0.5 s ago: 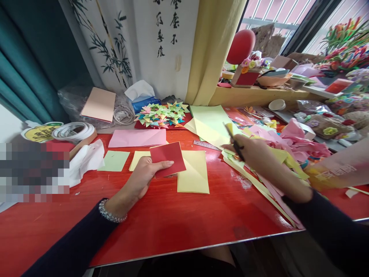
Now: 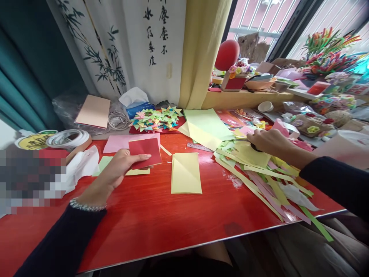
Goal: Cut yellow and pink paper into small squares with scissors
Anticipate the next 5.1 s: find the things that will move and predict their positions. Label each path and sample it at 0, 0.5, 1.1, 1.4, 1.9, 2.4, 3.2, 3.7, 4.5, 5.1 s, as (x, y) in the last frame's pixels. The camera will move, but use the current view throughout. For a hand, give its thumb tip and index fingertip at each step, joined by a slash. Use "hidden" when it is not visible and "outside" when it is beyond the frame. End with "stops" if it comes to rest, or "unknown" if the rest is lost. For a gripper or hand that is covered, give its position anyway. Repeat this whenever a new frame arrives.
black-handled scissors: (253, 145) (240, 159) (219, 183) (221, 186) stops
red square card template: (145, 152) (120, 144) (150, 159) (162, 167) (163, 161) (180, 150) (195, 150) (195, 133) (175, 143) (175, 143)
small stack of yellow paper squares: hidden hidden (150, 160) (163, 168) (148, 164) (134, 156) (136, 164) (133, 165) stops
stack of rectangular yellow sheets: (186, 173) (186, 173) (186, 173) (186, 173) (186, 173) (186, 173) (186, 173) (186, 173) (187, 177) (182, 166)
left hand: (151, 157)/(147, 160) (127, 151)/(119, 149) (159, 162)/(156, 162) (171, 169)/(170, 166) (163, 161)/(165, 154) (138, 158)/(137, 160) (134, 165)/(126, 156) (130, 152)/(125, 140) (179, 203)/(180, 184) (168, 176)/(165, 158)
right hand: (258, 137)/(253, 138) (262, 118)/(261, 115) (226, 184)/(225, 184) (172, 171)/(171, 169) (173, 162)/(168, 159) (190, 152)/(188, 149) (204, 150)/(204, 151) (203, 134)/(203, 134) (185, 169)/(185, 155) (189, 156)/(186, 153)

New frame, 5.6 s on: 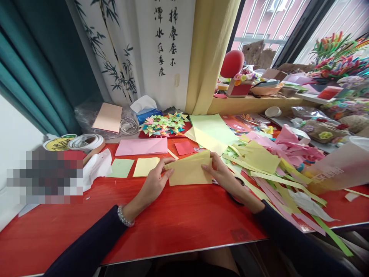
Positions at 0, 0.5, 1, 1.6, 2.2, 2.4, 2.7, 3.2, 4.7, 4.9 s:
stack of rectangular yellow sheets: (190, 169) (189, 169) (189, 168) (189, 165) (188, 166) (186, 162) (186, 160) (183, 159) (191, 165) (191, 165)
left hand: (173, 169)/(176, 162) (176, 170)/(176, 159) (176, 169)/(176, 164) (176, 169)/(176, 160) (176, 171)/(176, 160) (173, 168)/(172, 156) (173, 167)/(172, 155) (169, 164)/(168, 153) (175, 168)/(178, 164) (174, 168)/(177, 166)
right hand: (204, 164)/(203, 156) (202, 169)/(203, 163) (202, 167)/(202, 163) (203, 168)/(197, 162) (204, 168)/(198, 165) (204, 174)/(199, 174) (205, 171)/(203, 176) (217, 158)/(215, 156) (204, 164)/(202, 161) (204, 165)/(201, 163)

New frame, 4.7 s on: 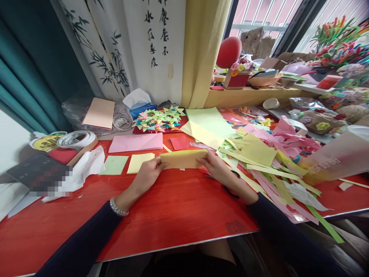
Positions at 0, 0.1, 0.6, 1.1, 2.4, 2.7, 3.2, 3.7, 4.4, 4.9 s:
red square card template: (180, 143) (180, 143) (180, 143) hidden (176, 156) (176, 157) (177, 156) (178, 159) (178, 160) (181, 165)
stack of rectangular yellow sheets: (183, 159) (183, 159) (205, 142) (213, 140) (189, 153) (189, 153) (190, 153) (190, 156) (190, 157) (192, 160)
left hand: (168, 163)/(172, 159) (168, 163)/(172, 161) (182, 144)/(179, 151) unknown
right hand: (198, 158)/(197, 156) (198, 159)/(196, 157) (219, 144)/(215, 143) (224, 143)/(221, 144) (199, 153)/(194, 151) (199, 155)/(194, 149) (201, 155)/(195, 147) (199, 160)/(195, 149) (197, 161)/(191, 158) (201, 162)/(194, 156)

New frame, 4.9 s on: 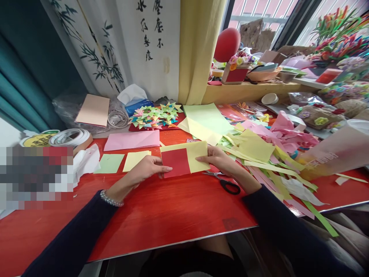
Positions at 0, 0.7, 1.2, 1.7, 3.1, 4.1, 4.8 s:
black-handled scissors: (224, 180) (224, 180) (224, 180) (224, 180) (192, 167) stops
red square card template: (175, 162) (175, 163) (176, 162) (171, 156) (162, 143) (160, 142) (165, 145)
stack of rectangular yellow sheets: (189, 157) (189, 157) (189, 157) (186, 151) (176, 131) (174, 130) (179, 134)
left hand: (172, 169)/(166, 174) (172, 168)/(165, 174) (173, 168)/(169, 171) (170, 162)/(168, 163) (161, 150)/(158, 154) (159, 149)/(157, 155) (164, 153)/(157, 162)
right hand: (197, 159)/(190, 153) (197, 160)/(190, 153) (198, 159)/(191, 152) (214, 164)/(211, 158) (187, 171)/(180, 162) (185, 172)/(181, 171) (186, 167)/(183, 169)

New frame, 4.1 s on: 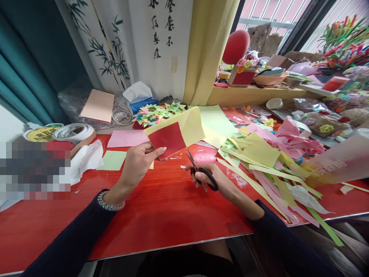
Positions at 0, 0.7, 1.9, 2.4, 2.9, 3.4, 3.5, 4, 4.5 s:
red square card template: (167, 142) (172, 145) (171, 145) (175, 150) (176, 151) (177, 151) (177, 151) (179, 154) (181, 156)
stack of rectangular yellow sheets: (182, 130) (187, 134) (187, 135) (189, 141) (190, 142) (190, 142) (190, 142) (192, 144) (193, 147)
left hand: (166, 148)/(163, 154) (171, 152)/(163, 162) (171, 153)/(167, 157) (175, 157)/(171, 162) (175, 158)/(172, 163) (176, 159)/(173, 164) (176, 159)/(173, 164) (179, 162)/(177, 166) (180, 164)/(179, 165)
right hand: (193, 173)/(186, 172) (193, 168)/(189, 170) (191, 173)/(193, 173) (192, 169)/(192, 175) (192, 168)/(191, 173) (191, 169)/(198, 158) (191, 168)/(198, 160) (193, 166)/(198, 169) (197, 160)/(201, 177)

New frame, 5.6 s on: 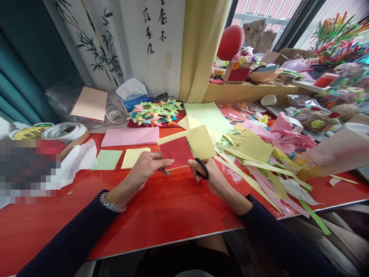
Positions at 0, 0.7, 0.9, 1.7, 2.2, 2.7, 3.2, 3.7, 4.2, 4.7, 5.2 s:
black-handled scissors: (199, 165) (199, 163) (200, 163) (201, 163) (201, 166) (220, 175) (193, 160) (205, 145) (197, 148) (193, 174) (191, 170)
red square card template: (176, 153) (178, 156) (178, 156) (182, 161) (180, 162) (173, 170) (173, 182) (172, 150) (166, 149) (157, 142) (159, 145)
stack of rectangular yellow sheets: (188, 144) (178, 151) (178, 150) (181, 156) (180, 157) (174, 165) (174, 177) (176, 148) (170, 148) (162, 141) (163, 143)
yellow paper offcut stack: hidden (201, 145) (201, 145) (203, 149) (194, 150) stops
left hand: (174, 161)/(174, 163) (176, 164)/(175, 168) (177, 164)/(175, 169) (178, 169)/(174, 174) (177, 170)/(171, 173) (167, 176)/(153, 176) (165, 182)/(159, 184) (175, 157)/(178, 152) (172, 155)/(174, 158) (165, 149)/(167, 149) (167, 151)/(169, 153)
right hand: (188, 159)/(197, 171) (189, 157)/(195, 167) (189, 157)/(195, 166) (192, 157)/(194, 164) (191, 160)/(198, 173) (206, 178)/(207, 183) (183, 173)/(190, 163) (186, 149)/(199, 146) (182, 149)/(190, 147) (181, 180)/(180, 175) (177, 172)/(178, 173)

